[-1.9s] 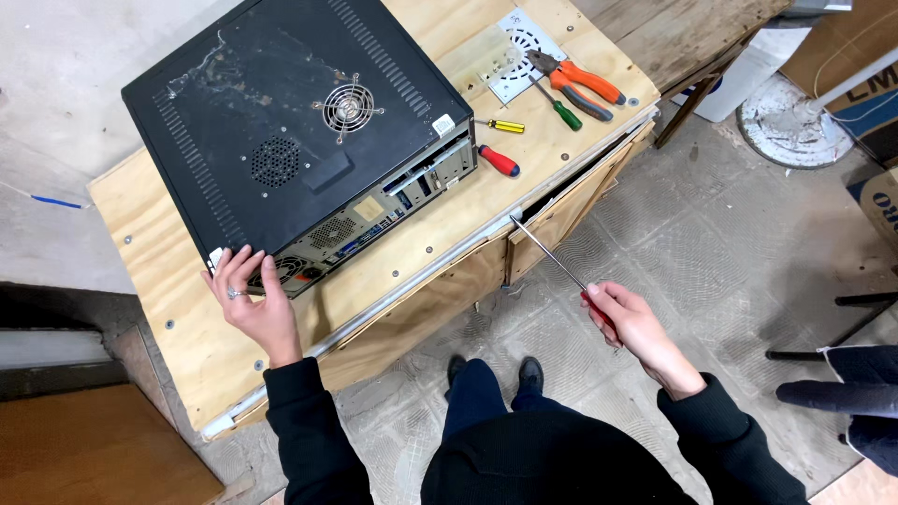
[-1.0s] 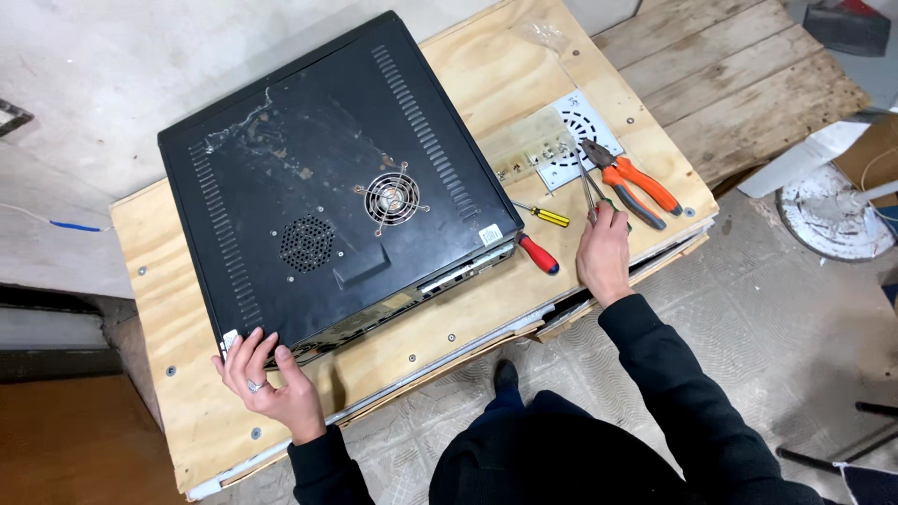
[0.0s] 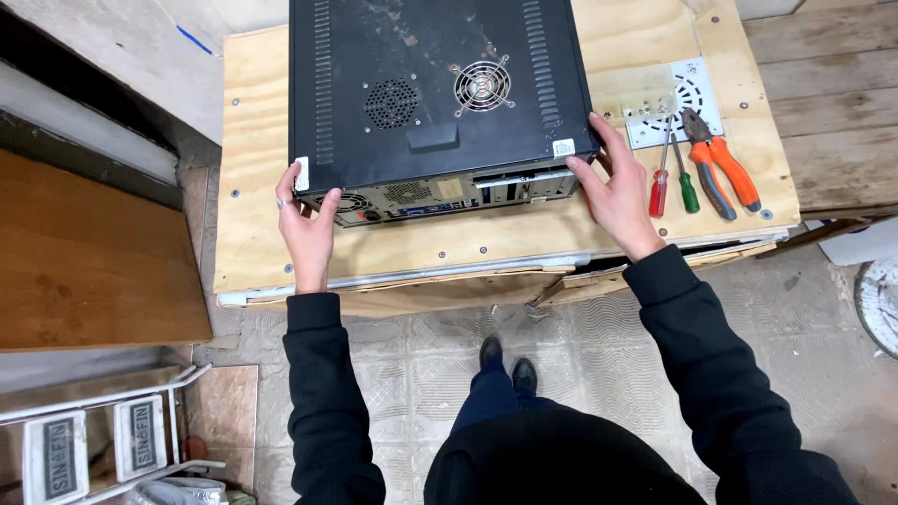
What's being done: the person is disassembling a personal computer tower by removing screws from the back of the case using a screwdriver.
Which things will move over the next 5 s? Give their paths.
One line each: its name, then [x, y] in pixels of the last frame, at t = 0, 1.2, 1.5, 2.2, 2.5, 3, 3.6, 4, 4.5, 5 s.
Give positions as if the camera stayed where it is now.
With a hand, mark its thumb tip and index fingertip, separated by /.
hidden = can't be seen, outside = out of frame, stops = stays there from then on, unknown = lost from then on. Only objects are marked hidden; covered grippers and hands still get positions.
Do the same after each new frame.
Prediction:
long screwdriver with translucent red handle: [662, 168] [662, 168] [662, 168] [662, 168] [662, 168] [662, 168] [662, 169] [688, 195] [602, 273] [415, 307]
left hand: [337, 192]/[296, 165] [317, 194]/[293, 167] [306, 195]/[284, 166] [301, 192]/[288, 169] [303, 192]/[290, 174] [298, 191]/[289, 170] [308, 211]/[289, 179] [308, 211]/[289, 178] [312, 210]/[290, 180] [305, 203]/[297, 180]
right hand: [570, 161]/[593, 116] [580, 153]/[580, 126] [587, 152]/[600, 122] [591, 148]/[602, 124] [594, 148]/[597, 127] [590, 147]/[597, 128] [645, 208]/[668, 192] [707, 245]/[714, 220] [634, 309]/[612, 293] [427, 348]/[434, 325]

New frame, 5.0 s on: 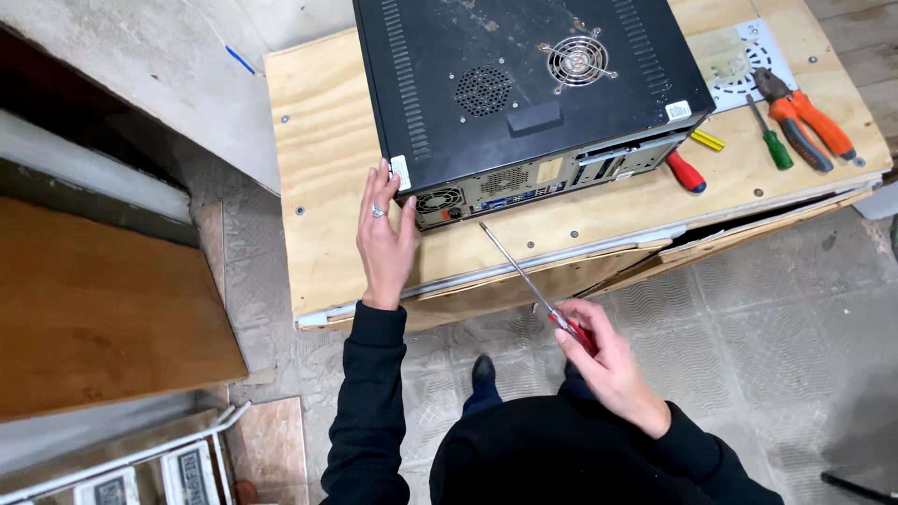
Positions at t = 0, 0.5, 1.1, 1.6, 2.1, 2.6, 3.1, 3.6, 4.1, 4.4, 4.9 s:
long screwdriver with translucent red handle: [539, 295] [493, 270] [489, 267] [483, 264] [490, 270] [490, 270] [487, 269] [486, 269] [488, 268] [486, 271] [515, 291]
left hand: [409, 200]/[401, 177] [426, 198]/[421, 170] [425, 191]/[425, 172] [447, 186]/[440, 160] [448, 180]/[451, 165] stops
right hand: [559, 336]/[559, 312] [499, 305]/[507, 281] [496, 304]/[505, 281] [489, 301]/[498, 279] [496, 306]/[504, 285] [495, 305]/[502, 285] [491, 305]/[499, 284] [492, 305]/[500, 284] [506, 300]/[502, 281] [507, 295]/[491, 287] [540, 311]/[524, 312]

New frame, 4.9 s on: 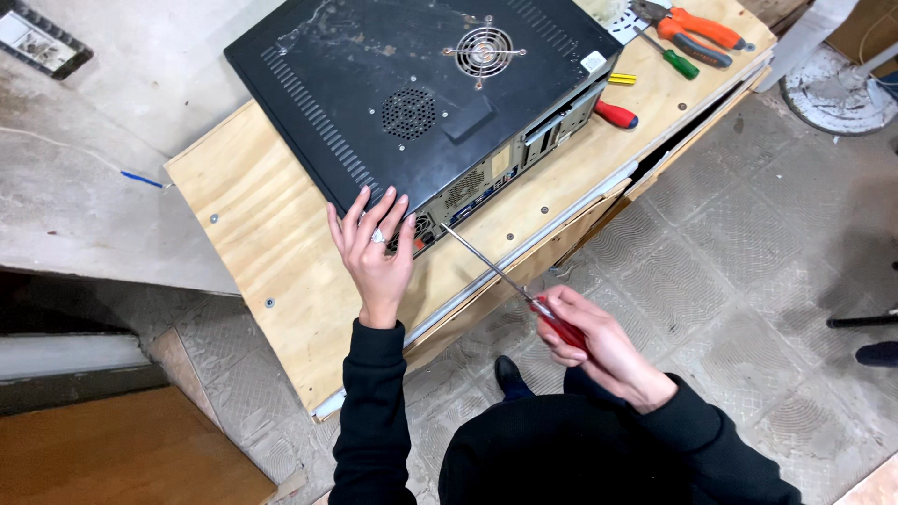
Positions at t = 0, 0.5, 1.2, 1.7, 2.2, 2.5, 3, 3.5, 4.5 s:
long screwdriver with translucent red handle: [519, 289] [674, 121] [645, 62] [656, 67] stops
left hand: [414, 214]/[409, 199] [409, 217]/[402, 204] [389, 234]/[329, 229] [366, 246]/[331, 234] [410, 317]/[438, 348] [524, 362]/[533, 364] [537, 372]/[540, 385] [514, 386]/[520, 389] [536, 380]/[542, 382]
right hand: [551, 297]/[536, 305] [691, 147]/[697, 127] [657, 79]/[654, 63] [603, 48]/[594, 26] [652, 116]/[670, 143] [684, 184]/[737, 184] [644, 263]/[628, 254] [633, 325]/[630, 328] [652, 308]/[645, 311]

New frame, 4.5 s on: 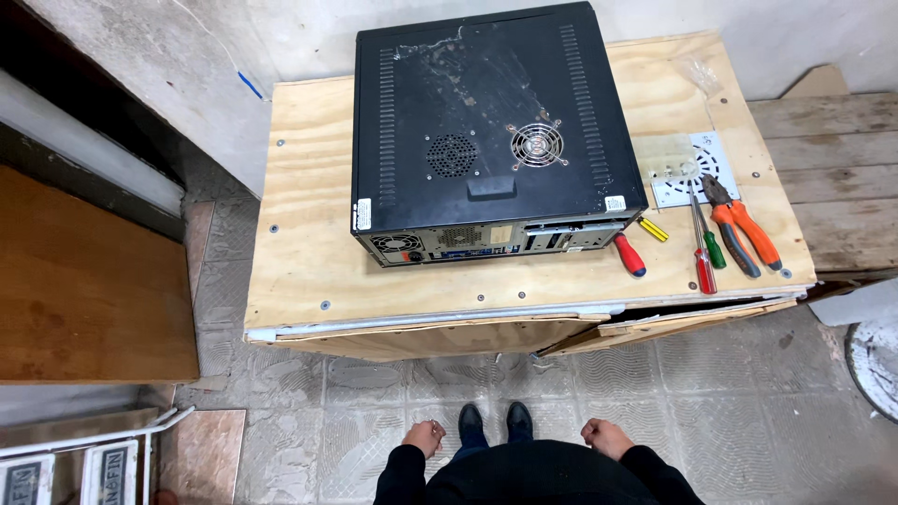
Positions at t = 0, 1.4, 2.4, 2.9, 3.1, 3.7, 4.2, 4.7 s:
screwdriver with red and blue handle: [623, 245] [623, 245] [623, 245] [623, 245] [623, 245] [659, 244] [656, 272] [630, 228]
left hand: [444, 428]/[449, 434] [508, 404]/[516, 402] [444, 278]/[480, 289] [500, 392]/[486, 417] [488, 372]/[475, 399] [530, 370]/[519, 393] [542, 332]/[542, 339] [523, 339]/[522, 345]
right hand: [588, 440]/[581, 438] [559, 417]/[548, 401] [611, 284]/[579, 281] [547, 408]/[559, 415] [576, 348]/[576, 344] [654, 253]/[655, 251] [645, 289]/[657, 281] [659, 244]/[672, 246]

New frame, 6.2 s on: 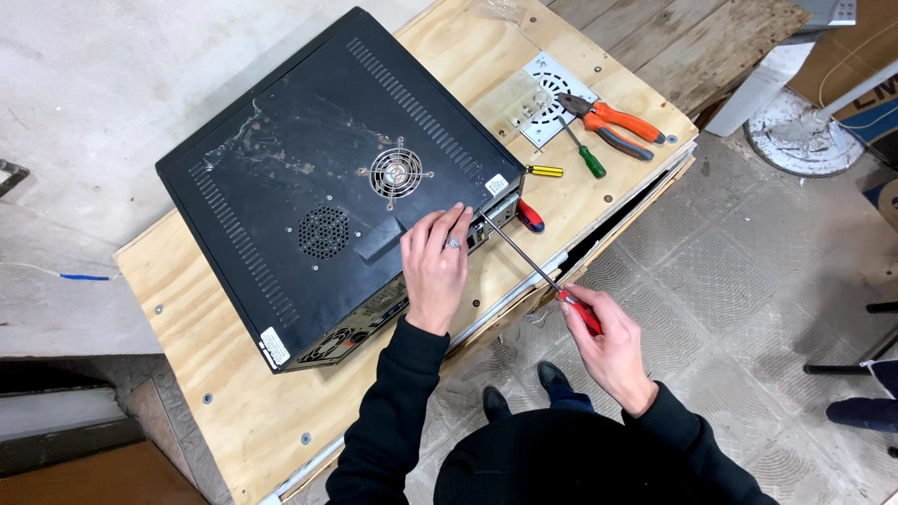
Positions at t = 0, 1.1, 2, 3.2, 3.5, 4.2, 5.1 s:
right hand: [565, 308]/[564, 292] [576, 300]/[561, 291] [568, 295]/[562, 305] [565, 300]/[585, 276] [577, 298]/[578, 289] [570, 299]/[577, 293] [562, 300]/[574, 283]

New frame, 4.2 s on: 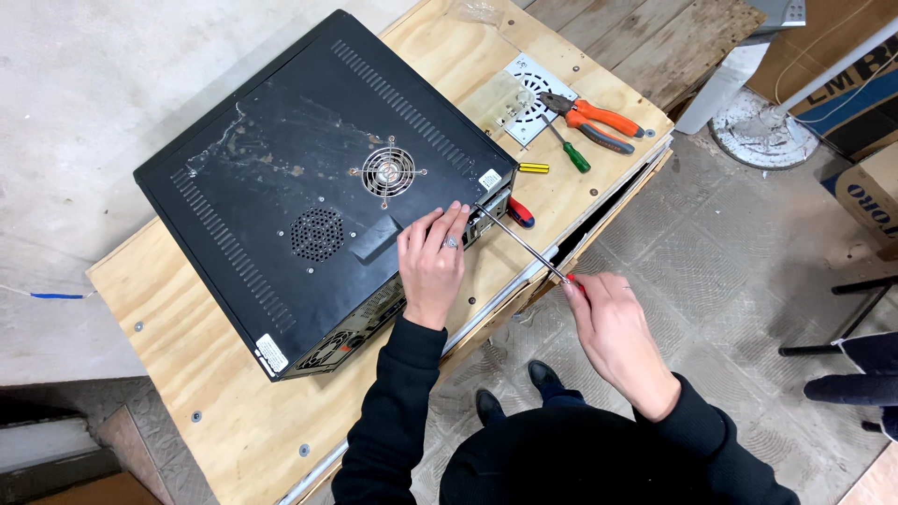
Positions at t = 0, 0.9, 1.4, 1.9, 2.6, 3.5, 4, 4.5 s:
left hand: [455, 230]/[466, 209] [456, 227]/[467, 208] [457, 227]/[468, 208] [457, 227]/[467, 207] [453, 227]/[465, 209] [461, 212]/[472, 200] [469, 207]/[479, 192] [467, 210]/[478, 200]
right hand: [565, 289]/[570, 284] [558, 291]/[568, 274] [561, 291]/[577, 273] [563, 288]/[573, 278] [573, 281]/[574, 283] [579, 287]/[569, 280] [586, 292]/[572, 279] [572, 285]/[578, 266]

